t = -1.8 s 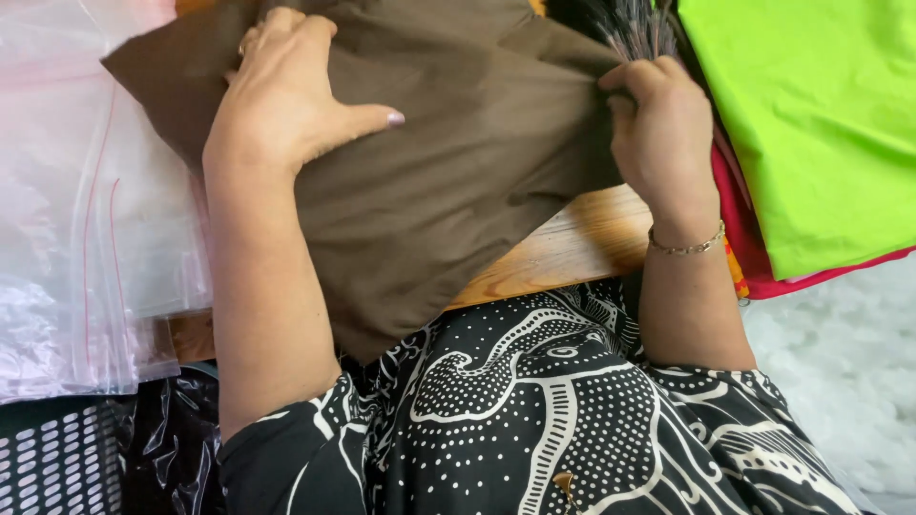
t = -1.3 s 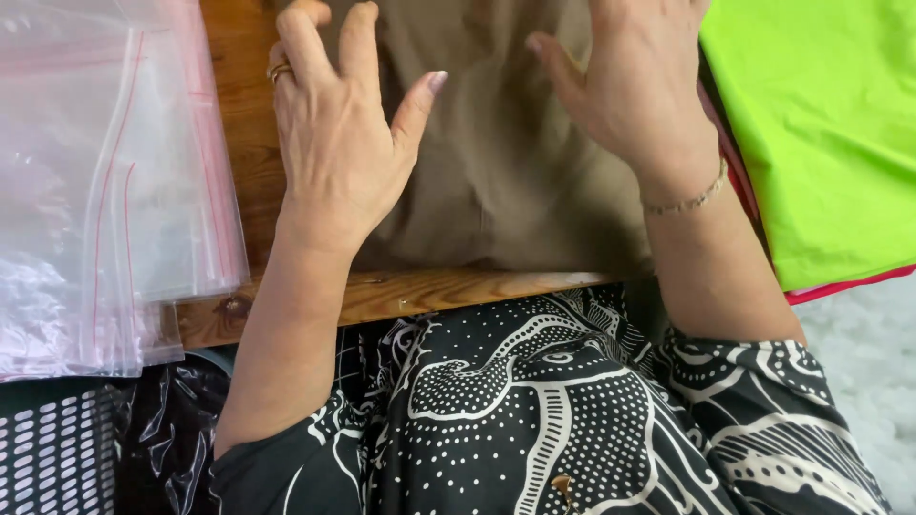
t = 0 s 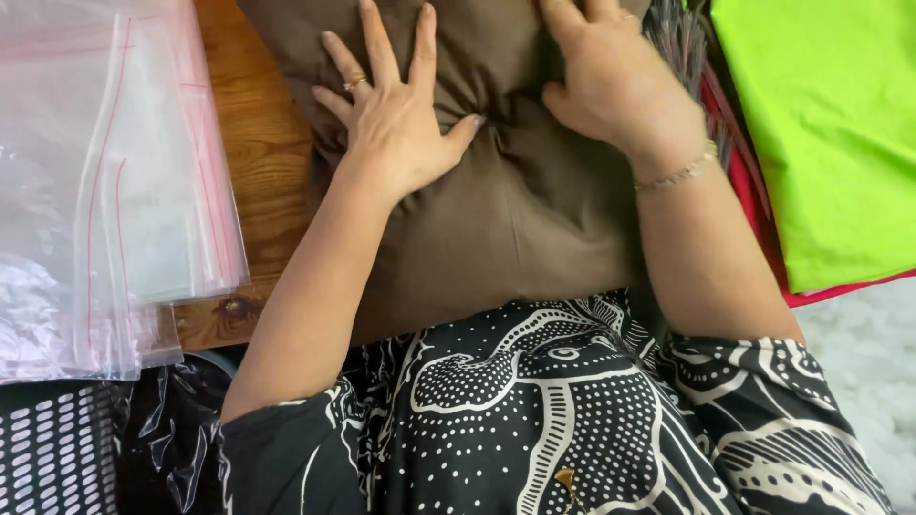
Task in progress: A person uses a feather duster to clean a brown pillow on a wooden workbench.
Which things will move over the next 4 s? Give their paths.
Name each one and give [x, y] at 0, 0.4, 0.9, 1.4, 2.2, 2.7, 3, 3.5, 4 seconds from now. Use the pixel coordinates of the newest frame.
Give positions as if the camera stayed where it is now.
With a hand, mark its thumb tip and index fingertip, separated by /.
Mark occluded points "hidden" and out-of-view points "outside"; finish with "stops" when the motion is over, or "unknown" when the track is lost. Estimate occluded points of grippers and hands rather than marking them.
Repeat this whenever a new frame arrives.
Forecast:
left hand: [478, 118]/[424, 8] [461, 109]/[405, 34] [492, 140]/[462, 45] [480, 117]/[452, 55] [465, 100]/[392, 40] [467, 99]/[394, 41] [450, 85]/[396, 38] [433, 78]/[397, 59] [483, 170]/[469, 98]
right hand: [558, 89]/outside [542, 67]/[560, 31] [519, 96]/[494, 29] [520, 43]/[522, 16] [522, 62]/[519, 7] [529, 41]/outside [515, 86]/[520, 11] [547, 28]/[573, 15] [522, 157]/[519, 109]

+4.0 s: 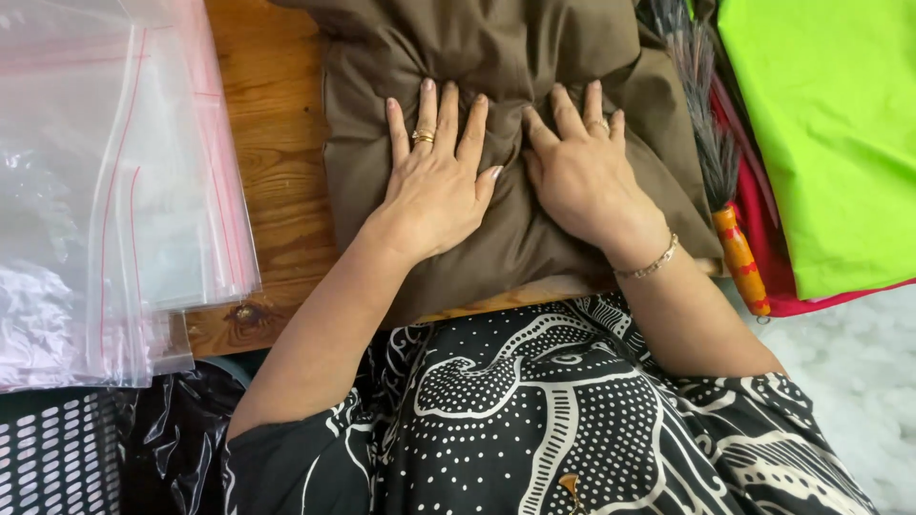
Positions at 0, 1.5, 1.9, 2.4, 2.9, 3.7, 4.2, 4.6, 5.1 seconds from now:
brown pillow: [504, 150] [468, 147] [467, 143] [462, 155] [470, 149] [477, 142] stops
left hand: [494, 172]/[479, 100] [475, 202]/[441, 128] [454, 208]/[434, 147] [437, 99]/[419, 70] [451, 91]/[416, 83] [443, 100]/[411, 32] [444, 96]/[413, 36] [446, 94]/[413, 35] [453, 89]/[411, 32]
right hand: [533, 159]/[529, 111] [564, 132]/[546, 92] [562, 130]/[566, 130] [487, 103]/[455, 70] [522, 81]/[522, 72] [528, 46]/[536, 7] [510, 84]/[513, 48] [506, 81]/[510, 46] [497, 67]/outside

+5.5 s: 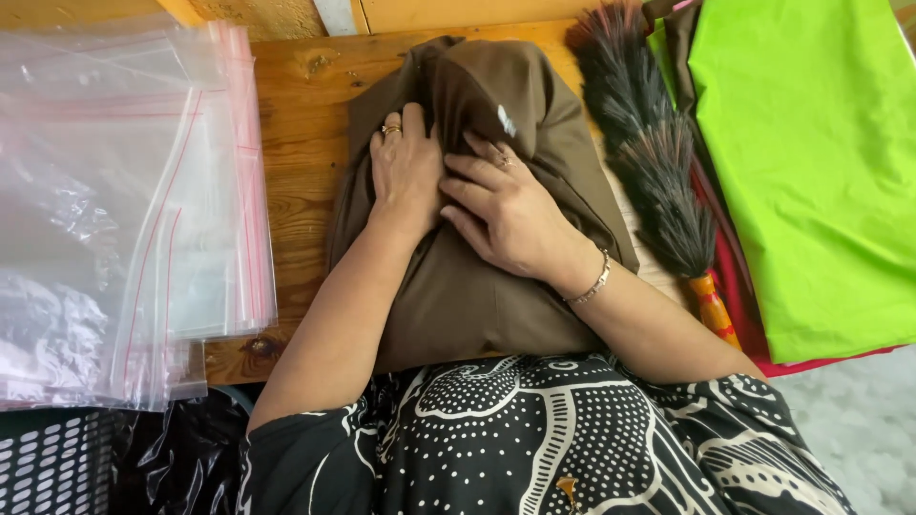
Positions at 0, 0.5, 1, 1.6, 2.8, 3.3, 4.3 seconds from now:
brown pillow: [479, 207] [478, 201] [487, 199] [489, 201] [488, 174] [479, 178] [490, 206]
left hand: [445, 130]/[429, 130] [473, 179]/[441, 89] [481, 166]/[441, 93] [440, 189]/[450, 131] [472, 283]/[427, 240] [447, 272]/[432, 240] [435, 170]/[399, 124]
right hand: [444, 206]/[439, 187] [471, 178]/[469, 153] [532, 138]/[523, 118] [570, 119]/[553, 114] [586, 254]/[582, 234] [570, 266]/[577, 260] [576, 174]/[569, 111]

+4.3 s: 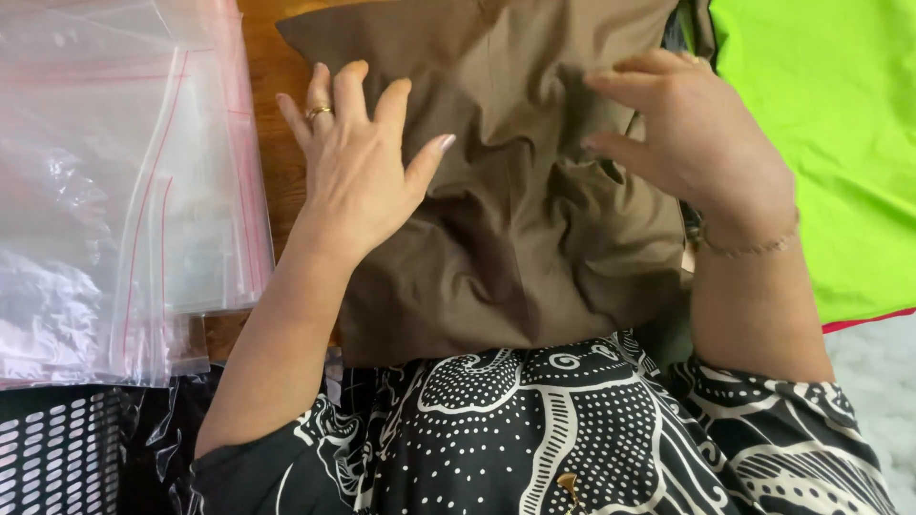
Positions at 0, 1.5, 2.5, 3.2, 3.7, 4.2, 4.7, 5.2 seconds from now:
brown pillow: [501, 179] [493, 181] [489, 184] [473, 140] [477, 147] [483, 149] [485, 145] [507, 148]
left hand: [443, 139]/[403, 89] [489, 126]/[469, 64] [477, 186]/[468, 124] [475, 209]/[473, 215] [508, 253]/[479, 193] [474, 240]/[472, 161] [491, 230]/[418, 155] [382, 159]/[370, 108]
right hand: [594, 145]/[587, 75] [555, 89]/[561, 36] [538, 180]/[511, 137] [550, 212]/[550, 202] [564, 215]/[555, 202] [522, 230]/[486, 190] [544, 230]/[524, 155] [557, 175]/[535, 141]

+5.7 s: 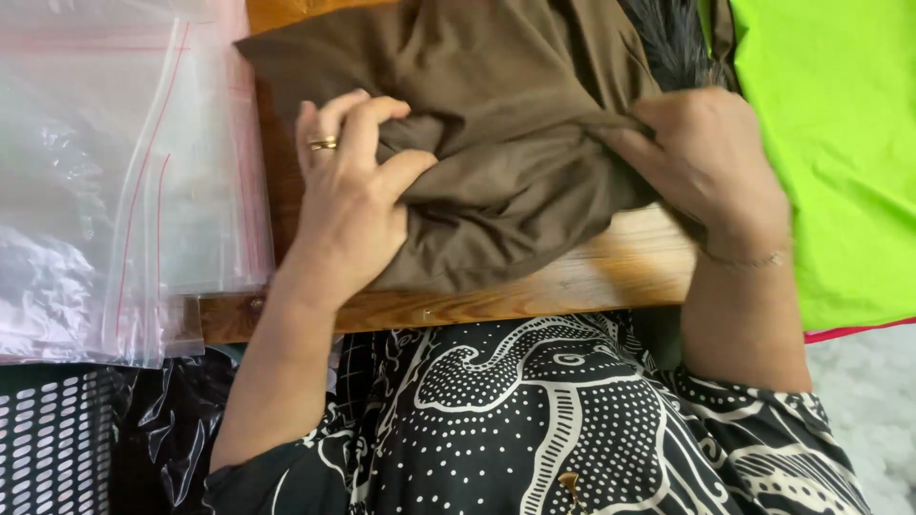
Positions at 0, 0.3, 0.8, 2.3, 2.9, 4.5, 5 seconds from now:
brown pillow: [494, 136] [507, 162] [503, 160] [504, 182] [499, 199] [509, 173] [500, 170]
left hand: [382, 179]/[430, 162] [435, 176]/[403, 107] [450, 159]/[438, 137] [490, 126]/[449, 58] [468, 120]/[446, 62] [462, 96]/[456, 57] [410, 100]/[395, 93]
right hand: [595, 128]/[667, 151] [612, 154]/[609, 80] [537, 152]/[566, 153] [560, 25]/outside [464, 104]/[471, 78] [491, 154]/[494, 93] [593, 157]/[633, 116]

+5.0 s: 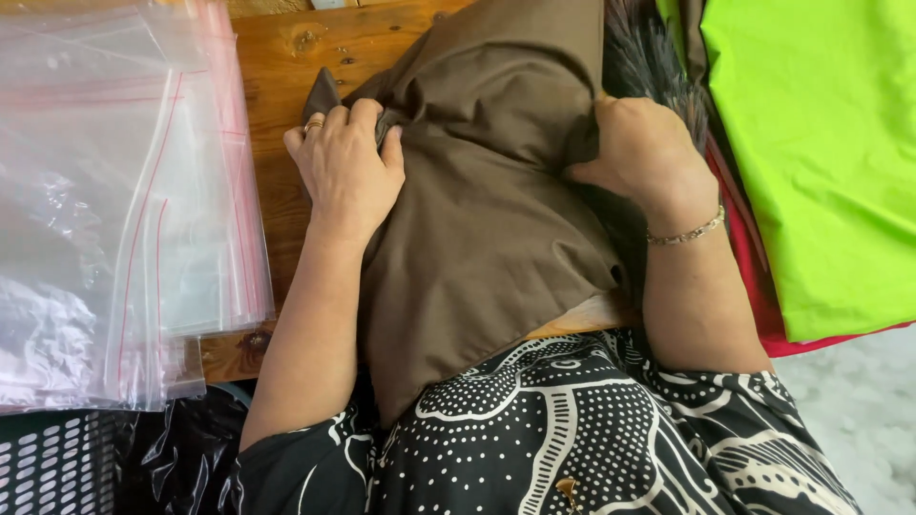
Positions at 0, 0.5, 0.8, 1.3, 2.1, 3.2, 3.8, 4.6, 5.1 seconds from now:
brown pillow: [484, 193] [513, 164] [498, 183] [489, 195] [465, 217] [477, 229] [484, 222] stops
left hand: [391, 132]/[377, 126] [424, 216]/[393, 234] [480, 155]/[466, 93] [429, 186]/[425, 171] [485, 135]/[469, 69] [479, 106]/[439, 133] [472, 93]/[481, 63] [490, 144]/[498, 107] [478, 125]/[493, 99]
right hand: [573, 175]/[608, 135] [568, 65]/[587, 8] [487, 228]/[468, 171] [513, 170]/[509, 129] [522, 220]/[494, 171] [522, 133]/[554, 48] [507, 134]/[540, 60] [532, 102]/[561, 123] [530, 109]/[561, 134]

